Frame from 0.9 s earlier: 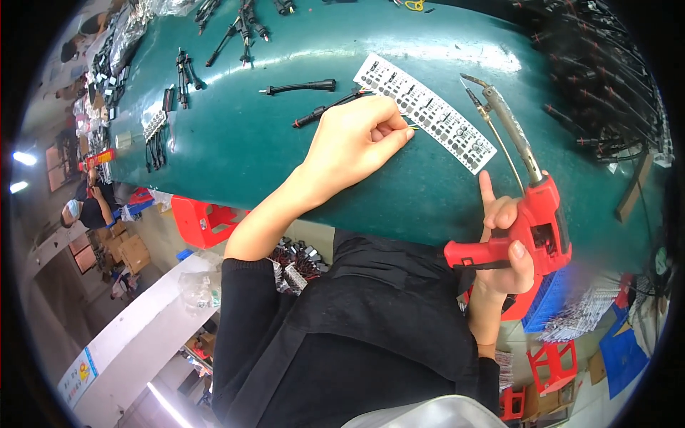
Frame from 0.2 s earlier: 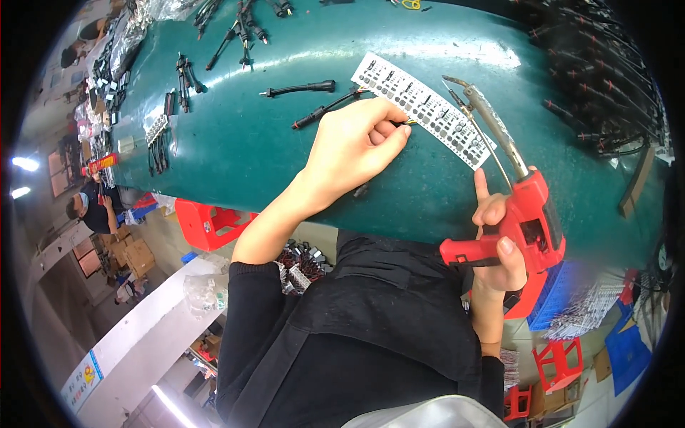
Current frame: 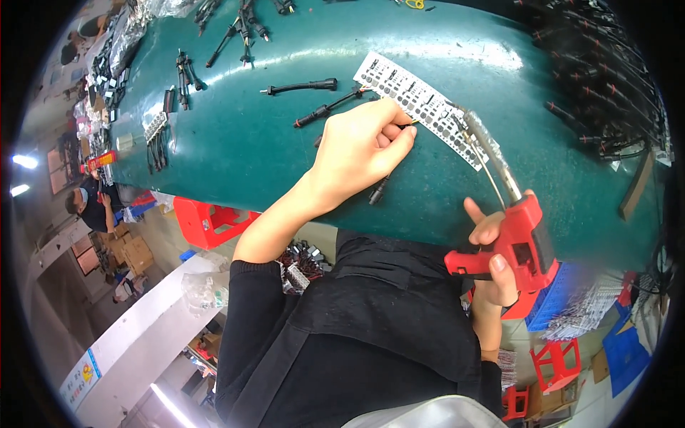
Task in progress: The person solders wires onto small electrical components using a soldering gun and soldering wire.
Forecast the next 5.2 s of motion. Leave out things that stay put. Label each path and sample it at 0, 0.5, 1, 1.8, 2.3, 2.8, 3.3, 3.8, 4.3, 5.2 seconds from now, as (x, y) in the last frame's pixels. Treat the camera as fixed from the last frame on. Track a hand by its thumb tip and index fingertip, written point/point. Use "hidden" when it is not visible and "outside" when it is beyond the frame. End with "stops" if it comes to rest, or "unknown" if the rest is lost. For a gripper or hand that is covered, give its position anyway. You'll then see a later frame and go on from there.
black connector cable with thin wires: (381, 186) (377, 178) (400, 182) (411, 125) (403, 134) (409, 132) (411, 130) (405, 131) (358, 176) (369, 173)
right hand: (500, 258)/(520, 186) (481, 257)/(507, 200) (472, 253)/(500, 197) (495, 258)/(523, 198) (517, 248)/(530, 169) (520, 248)/(537, 166) (516, 244)/(529, 164) (508, 251)/(526, 170) (472, 258)/(499, 203) (469, 255)/(498, 198)

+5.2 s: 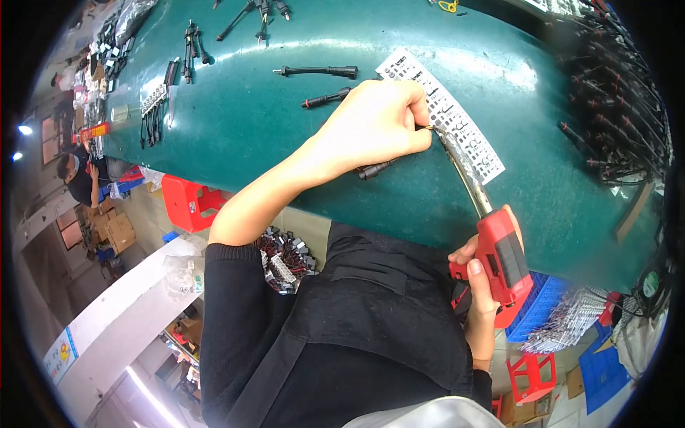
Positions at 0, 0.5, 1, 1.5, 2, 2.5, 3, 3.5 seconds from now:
black connector cable with thin wires: (378, 168) (379, 168) (379, 166) (376, 158) (369, 169) (419, 131) (423, 127) hidden
left hand: (423, 134)/(414, 125) (424, 135)/(414, 125) (423, 133)/(415, 125) (422, 132)/(414, 123) (421, 138)/(413, 125) (416, 139)/(421, 123) (422, 136)/(427, 120) (433, 136)/(431, 127)
right hand: (471, 261)/(502, 207) (470, 261)/(501, 208) (473, 263)/(501, 210) (473, 262)/(502, 210) (498, 267)/(525, 202) (514, 258)/(529, 184) (527, 250)/(536, 180) (529, 233)/(535, 185)

